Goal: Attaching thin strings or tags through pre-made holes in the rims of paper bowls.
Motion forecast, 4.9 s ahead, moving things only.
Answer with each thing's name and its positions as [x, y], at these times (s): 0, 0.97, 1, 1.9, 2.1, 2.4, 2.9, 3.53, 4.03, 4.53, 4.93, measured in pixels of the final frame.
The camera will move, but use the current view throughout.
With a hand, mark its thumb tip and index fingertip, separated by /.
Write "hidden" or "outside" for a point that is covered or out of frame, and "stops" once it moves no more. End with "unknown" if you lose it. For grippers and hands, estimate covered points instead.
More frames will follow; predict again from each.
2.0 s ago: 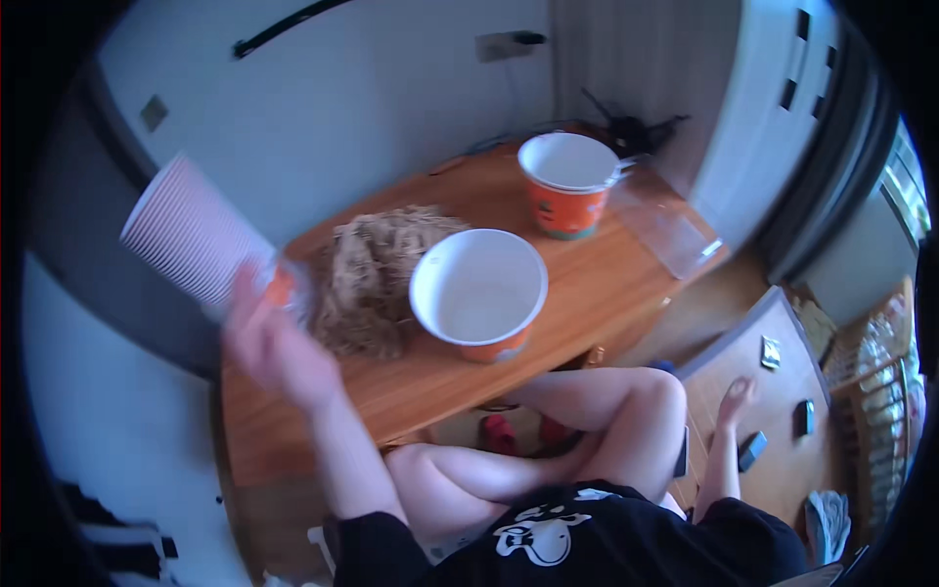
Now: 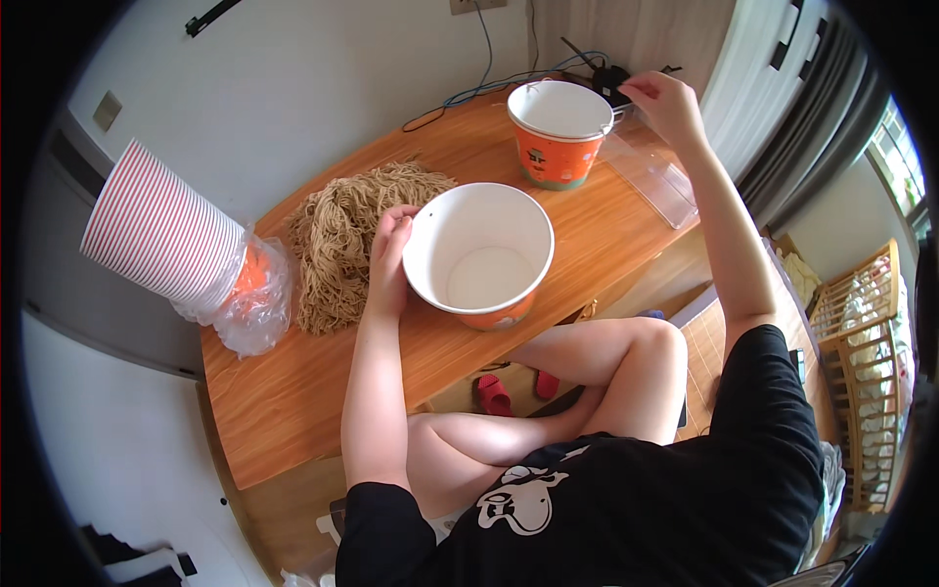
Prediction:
orange paper bowl with white interior: [480, 255] [496, 254] [499, 252] [491, 258] stops
thin tan string: hidden hidden hidden hidden hidden hidden hidden [369, 162] [377, 97] [637, 25] [563, 380]
left hand: [405, 219]/[419, 211] [419, 241]/[422, 230] [425, 239]/[428, 230] [393, 233]/[366, 201] [397, 231]/[365, 201] stops
right hand: [615, 94]/[615, 88] [472, 160]/[468, 149] [460, 168]/[456, 157] [396, 184]/[389, 179] [389, 176]/[386, 172] [405, 175]/[401, 169] [393, 166]/[391, 163] [384, 149]/[385, 146] [389, 50]/[389, 57] unknown

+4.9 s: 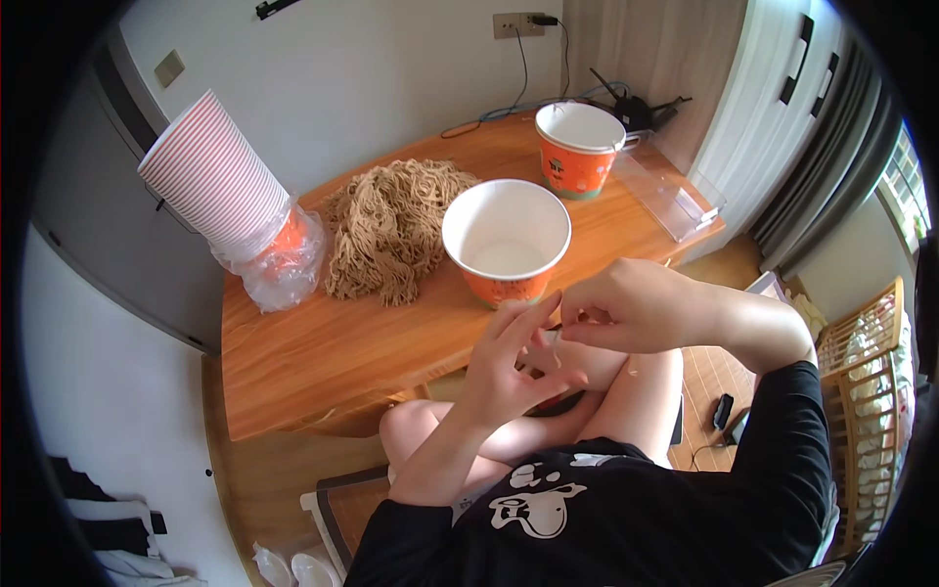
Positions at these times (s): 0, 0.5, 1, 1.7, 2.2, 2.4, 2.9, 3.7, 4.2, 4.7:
thin tan string: [558, 335] [572, 348] [581, 369] [579, 333] [541, 286] [543, 286] [539, 284] [531, 279] [527, 260] [563, 340]
left hand: [572, 364]/[560, 297] [553, 363]/[552, 349] [560, 341]/[565, 320] [480, 275]/[465, 283] [518, 269]/[516, 267] [522, 273]/[520, 275] [520, 273]/[521, 275] [518, 262]/[513, 267] [516, 260]/[535, 251] [523, 287]/[542, 290]
right hand: [575, 336]/[580, 329] [598, 346]/[600, 341] [569, 330]/[563, 333] [555, 290]/[550, 291] [545, 290]/[552, 285] [544, 291]/[553, 288] [540, 289]/[552, 287] [532, 291]/[537, 276] [527, 270]/[528, 272] [547, 278]/[528, 274]

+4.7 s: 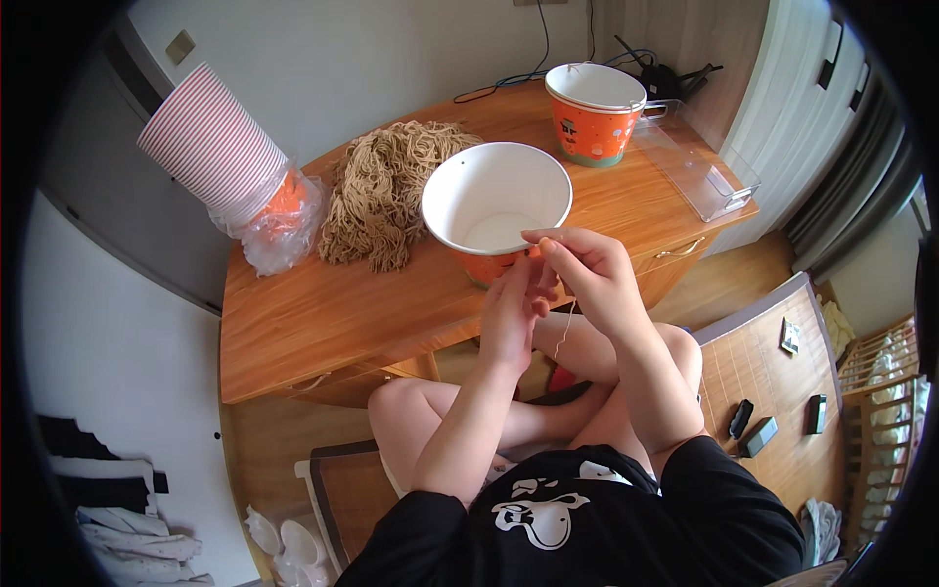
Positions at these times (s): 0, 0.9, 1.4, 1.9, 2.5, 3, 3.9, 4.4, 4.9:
thin tan string: [562, 320] [536, 252] [531, 290] [526, 288] [526, 242] [513, 291] [510, 254] [514, 278] [520, 254]
left hand: [522, 256]/[544, 260] [522, 260]/[535, 252] [521, 265]/[530, 256] [519, 260]/[530, 253] [510, 261]/[521, 240] [511, 260]/[525, 249] [502, 261]/[516, 257] [504, 258]/[517, 262] [505, 263]/[507, 265]
right hand: [544, 244]/[524, 239] [551, 273]/[547, 259] [562, 257]/[537, 251] [561, 240]/[536, 224] [539, 263]/[533, 251] [536, 256]/[520, 244] [538, 255]/[528, 246] [515, 289]/[523, 256] [533, 274]/[532, 271]

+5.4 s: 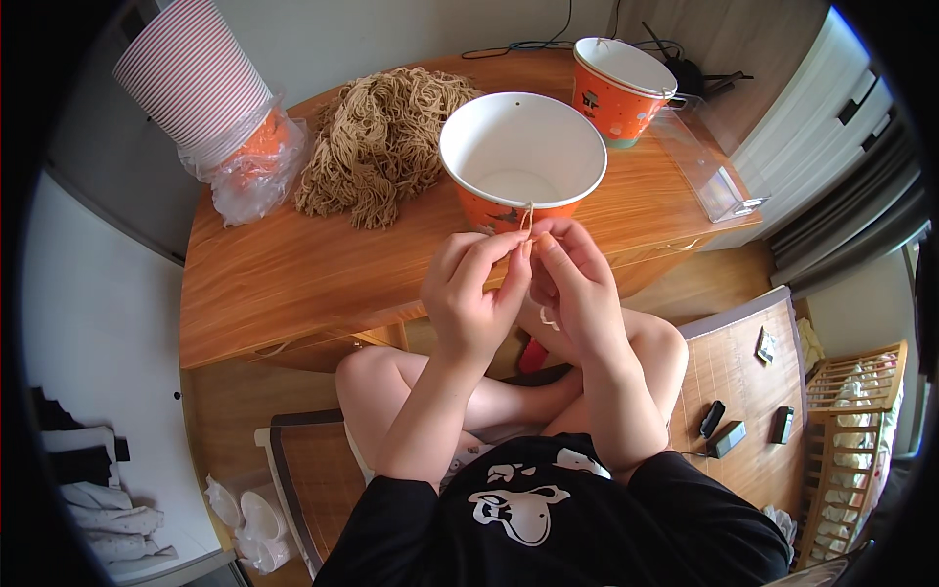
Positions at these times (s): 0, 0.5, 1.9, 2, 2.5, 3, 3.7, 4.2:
thin tan string: [528, 229] [530, 235] [527, 225] [522, 226] [525, 248] [536, 228] [537, 231] [580, 180]
left hand: [518, 247]/[517, 237] [514, 245]/[510, 238] [500, 229]/[504, 227] [500, 228]/[501, 225] [513, 232]/[511, 231] [517, 187]/[511, 185] [522, 194]/[517, 192] [504, 233]/[490, 216]
right hand: [546, 236]/[532, 239] [532, 227]/[517, 234] [530, 232]/[523, 230] [533, 245]/[544, 219] [524, 266]/[544, 207] [543, 252]/[547, 233] [545, 245]/[542, 243] [609, 180]/[610, 183]

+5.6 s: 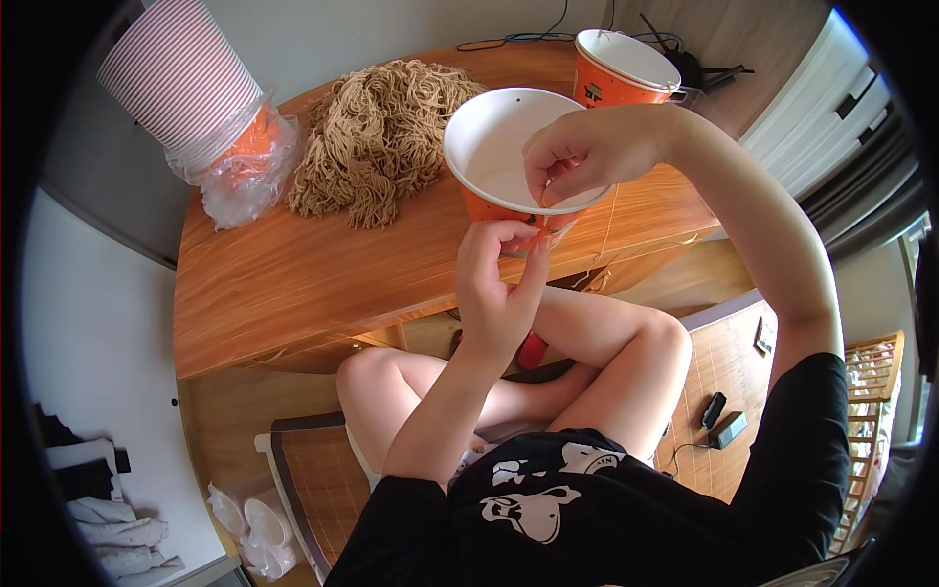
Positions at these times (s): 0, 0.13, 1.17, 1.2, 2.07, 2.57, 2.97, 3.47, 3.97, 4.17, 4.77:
left hand: [542, 244]/[528, 237] [538, 243]/[527, 236] [560, 228]/[554, 230] [558, 229]/[552, 230] [542, 237]/[538, 230] [543, 248]/[540, 235] [536, 247]/[539, 233] [538, 220]/[553, 226] [530, 224]/[542, 234] [529, 226]/[543, 228] [533, 232]/[539, 230]
right hand: [556, 200]/[558, 206] [557, 204]/[558, 209] [577, 195]/[566, 188] [580, 193]/[568, 182] [565, 253]/[575, 239] [553, 236]/[557, 235] [558, 242]/[564, 235] [567, 250]/[571, 240] [565, 232]/[572, 225] [560, 233]/[567, 226] [556, 243]/[559, 227]

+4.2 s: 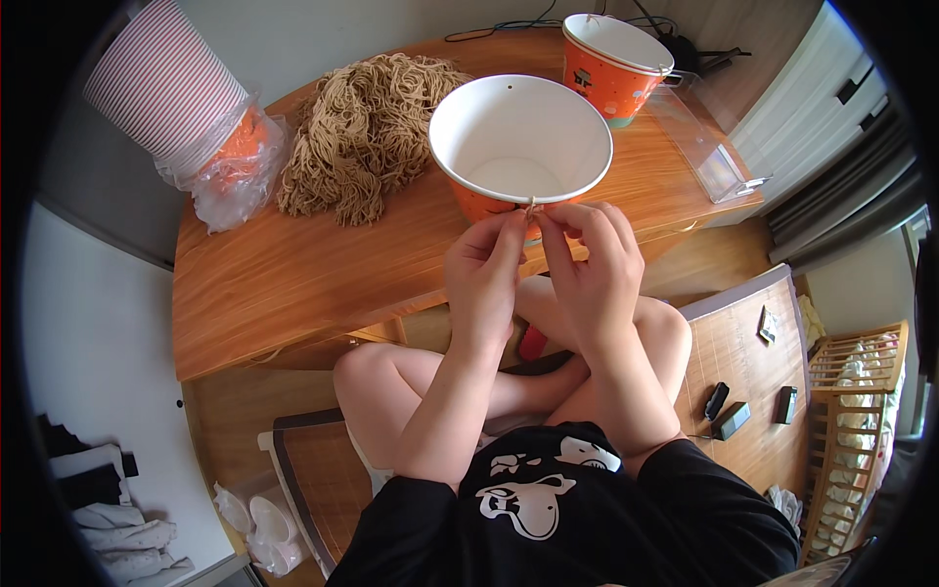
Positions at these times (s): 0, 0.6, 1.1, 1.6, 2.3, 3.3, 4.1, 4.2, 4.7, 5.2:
thin tan string: [531, 213] [528, 215] [530, 215] [514, 214] [494, 212] [505, 300] [532, 314] [521, 317] [507, 220] [500, 223]
left hand: [515, 217]/[530, 219] [518, 224]/[526, 221] [516, 225]/[524, 217] [507, 224]/[509, 218] [487, 220]/[499, 218] [460, 223]/[468, 220] [454, 214]/[467, 236] [462, 216]/[479, 226] [483, 227]/[494, 225] [477, 231]/[488, 230]
right hand: [546, 224]/[553, 216] [542, 234]/[544, 218] [539, 231]/[546, 218] [527, 238]/[530, 220] [540, 219]/[522, 209] [522, 226]/[497, 211] [518, 237]/[503, 228] [537, 252]/[525, 233] [652, 408]/[684, 395] [663, 391]/[680, 389]

